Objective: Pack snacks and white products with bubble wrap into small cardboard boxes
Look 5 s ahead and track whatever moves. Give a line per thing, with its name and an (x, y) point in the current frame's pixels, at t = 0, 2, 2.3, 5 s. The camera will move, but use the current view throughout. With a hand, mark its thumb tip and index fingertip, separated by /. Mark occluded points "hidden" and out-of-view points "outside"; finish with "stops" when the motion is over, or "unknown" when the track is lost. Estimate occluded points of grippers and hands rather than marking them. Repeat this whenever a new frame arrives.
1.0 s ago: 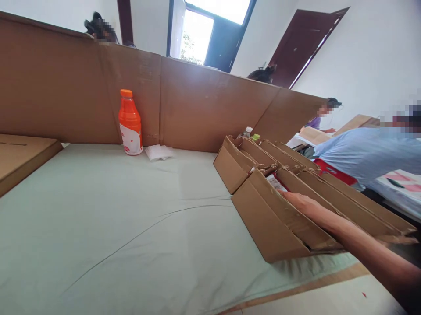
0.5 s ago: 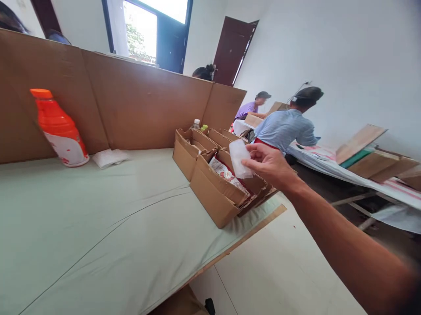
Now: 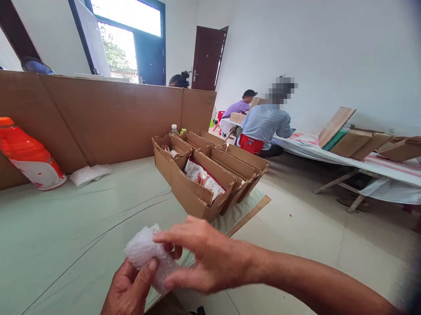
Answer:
folded bubble wrap piece: (153, 256) (175, 211) hidden (77, 229)
left hand: (154, 258)/(155, 239) (177, 226)/(174, 215) unknown
right hand: (166, 271)/(155, 240) (193, 167)/(192, 171) (228, 153)/(226, 152) unknown

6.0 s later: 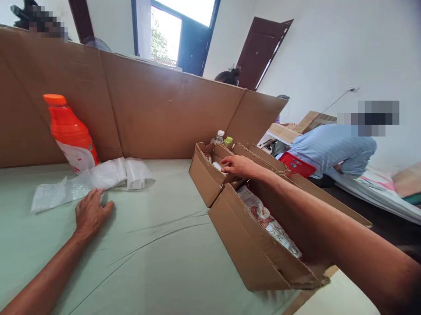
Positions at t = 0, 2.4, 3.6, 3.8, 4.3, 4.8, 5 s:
long bubble wrap strip: (218, 166) (133, 154) stops
small bubble wrap piece: hidden (245, 131) (114, 155) stops
rectangular bubble wrap sheet: hidden hidden hidden hidden hidden (221, 117) (131, 130)
right hand: (225, 169)/(221, 164) (242, 135)/(246, 143) unknown

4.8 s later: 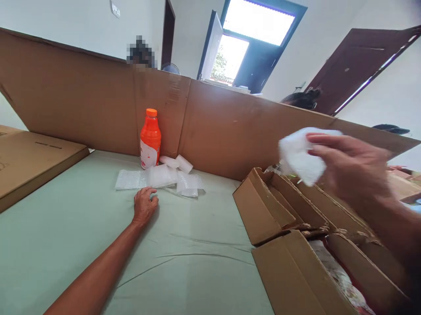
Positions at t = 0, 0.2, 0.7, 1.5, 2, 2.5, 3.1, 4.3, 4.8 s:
small cardboard box with snack bags: (312, 280) (312, 280) (312, 280) (312, 280) (312, 280) (229, 288) (136, 296) (61, 210) (57, 210)
rectangular bubble wrap sheet: (303, 155) (199, 149) (160, 164) (165, 170) stops
left hand: (153, 197)/(157, 192) (153, 196)/(158, 190) (154, 195)/(159, 189) (156, 202)/(155, 196) outside/(182, 299) outside outside/(49, 310) (55, 252)/(39, 238) (56, 253)/(41, 241)
right hand: (314, 143)/(308, 134) (200, 142)/(196, 137) (159, 177)/(158, 171) (167, 239)/(169, 226) outside unknown

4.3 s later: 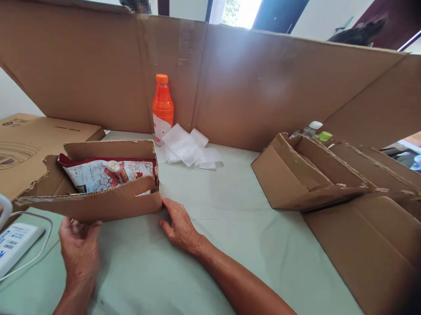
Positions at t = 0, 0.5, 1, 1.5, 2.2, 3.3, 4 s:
folded bubble wrap sheet: (209, 158) (209, 158) (209, 158) (252, 169) (211, 221) (219, 157) (219, 157)
long bubble wrap strip: (199, 138) (199, 138) (199, 138) (199, 138) (199, 138) (204, 135) (235, 149)
left hand: (104, 216)/(88, 206) (104, 216)/(90, 208) (107, 219)/(92, 208) (103, 222)/(79, 213) (187, 244)/(191, 220) (193, 215)/(199, 203) (191, 214)/(198, 203)
right hand: (162, 224)/(159, 200) (166, 220)/(161, 205) (221, 167)/(213, 159) (265, 166)/(265, 150) (238, 218)/(237, 198) (210, 136)/(207, 136) (235, 156)/(237, 156)

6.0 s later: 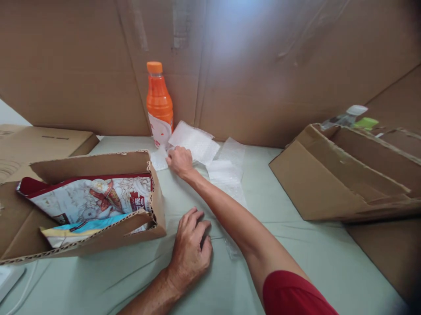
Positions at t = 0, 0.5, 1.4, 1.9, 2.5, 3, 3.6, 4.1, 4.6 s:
bubble wrap strip: (160, 158) (200, 211) outside (204, 312) (199, 302) outside outside outside outside
left hand: (202, 237)/(212, 226) (206, 237)/(206, 211) outside outside/(173, 285) outside/(185, 313) outside/(185, 313) outside/(184, 312) outside/(164, 282) outside
right hand: (168, 158)/(167, 157) (221, 216)/(224, 222) outside/(234, 311) (215, 299)/(210, 265) outside outside outside outside outside

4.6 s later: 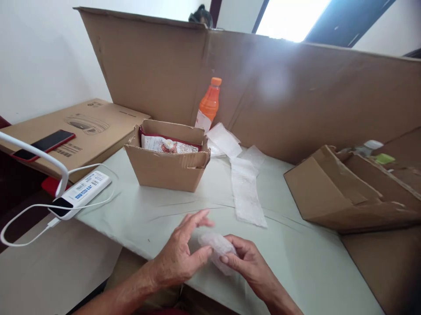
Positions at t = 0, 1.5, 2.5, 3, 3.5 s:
small cardboard box with snack bags: (169, 157) (169, 157) (200, 184) (192, 170) (140, 112)
bubble wrap strip: (218, 250) (156, 148) (200, 186) (193, 172) (136, 100)
left hand: (204, 243)/(209, 210) (143, 171)/(113, 144) (183, 223)/(154, 187) (183, 201)/(153, 169) (143, 135)/(111, 117)
right hand: (220, 254)/(217, 253) (181, 139)/(181, 140) (230, 197)/(230, 184) (212, 184)/(216, 170) (189, 176)/(194, 161)

